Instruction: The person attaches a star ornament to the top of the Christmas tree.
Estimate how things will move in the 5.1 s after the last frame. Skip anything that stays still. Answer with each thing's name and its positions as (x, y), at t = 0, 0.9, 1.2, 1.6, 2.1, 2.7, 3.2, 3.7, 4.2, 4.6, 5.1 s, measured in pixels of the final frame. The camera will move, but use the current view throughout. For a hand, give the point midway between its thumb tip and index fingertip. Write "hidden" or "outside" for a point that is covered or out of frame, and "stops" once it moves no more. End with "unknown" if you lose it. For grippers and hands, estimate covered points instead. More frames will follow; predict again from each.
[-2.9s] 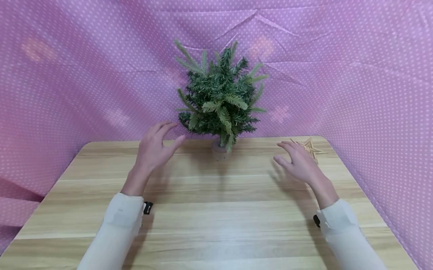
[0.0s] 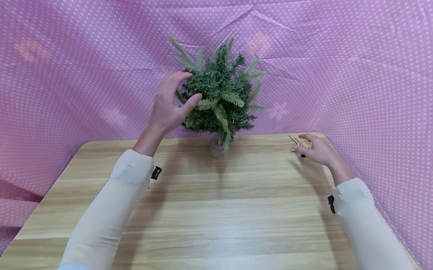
left hand: (193, 86) (200, 81) (202, 82) (209, 80) (213, 80) (217, 81) (218, 85) unknown
right hand: (293, 141) (299, 142) (301, 143) (302, 143) (304, 144) (305, 146) (306, 147) (307, 148) (309, 151) (309, 153) (307, 160)

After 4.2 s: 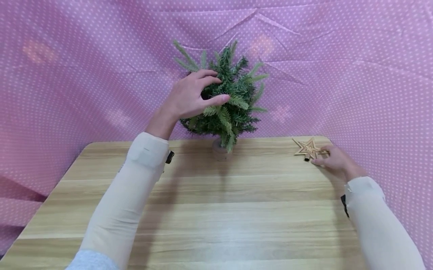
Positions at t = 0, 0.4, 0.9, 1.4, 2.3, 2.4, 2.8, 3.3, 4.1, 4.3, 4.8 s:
gold star tree topper: (309, 149) (310, 151) (310, 152) (310, 151) (305, 140) (305, 140) (302, 136) (297, 129) (289, 121) (288, 118) (283, 114)
right hand: (313, 155) (313, 157) (311, 164) (313, 156) (308, 144) (308, 144) (306, 141) (300, 134) (292, 129) (291, 127) (286, 122)

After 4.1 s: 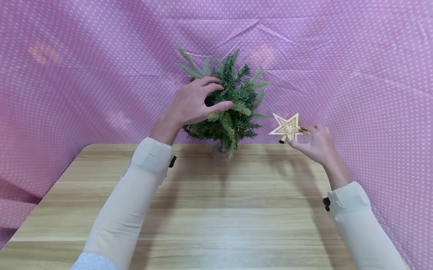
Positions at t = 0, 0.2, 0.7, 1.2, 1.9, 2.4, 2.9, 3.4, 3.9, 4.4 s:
gold star tree topper: (288, 128) (287, 125) (283, 121) (281, 117) (281, 100) (279, 91) (275, 84) (267, 77) (266, 73) (262, 66)
right hand: (291, 136) (290, 133) (285, 129) (283, 124) (282, 110) (279, 102) (275, 95) (268, 88) (266, 84) (263, 77)

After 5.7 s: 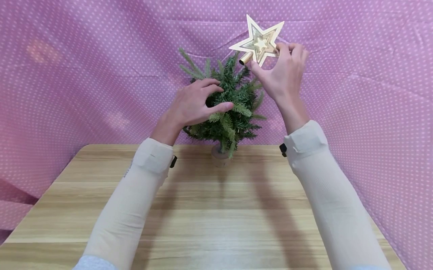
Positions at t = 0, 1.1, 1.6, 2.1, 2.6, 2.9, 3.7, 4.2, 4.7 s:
gold star tree topper: (260, 43) (253, 38) (249, 38) (248, 39) (246, 41) (246, 42) (243, 44) (242, 45) (239, 43)
right hand: (260, 54) (253, 51) (250, 50) (249, 52) (247, 52) stops

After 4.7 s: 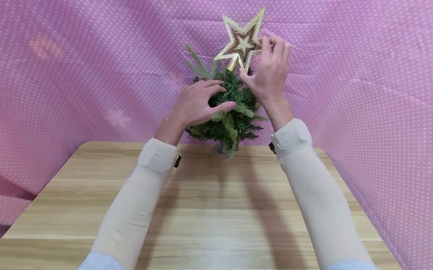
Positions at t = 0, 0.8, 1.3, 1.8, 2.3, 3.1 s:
right hand: (248, 53) (248, 54) (249, 51) (248, 51) (255, 53) (270, 64)

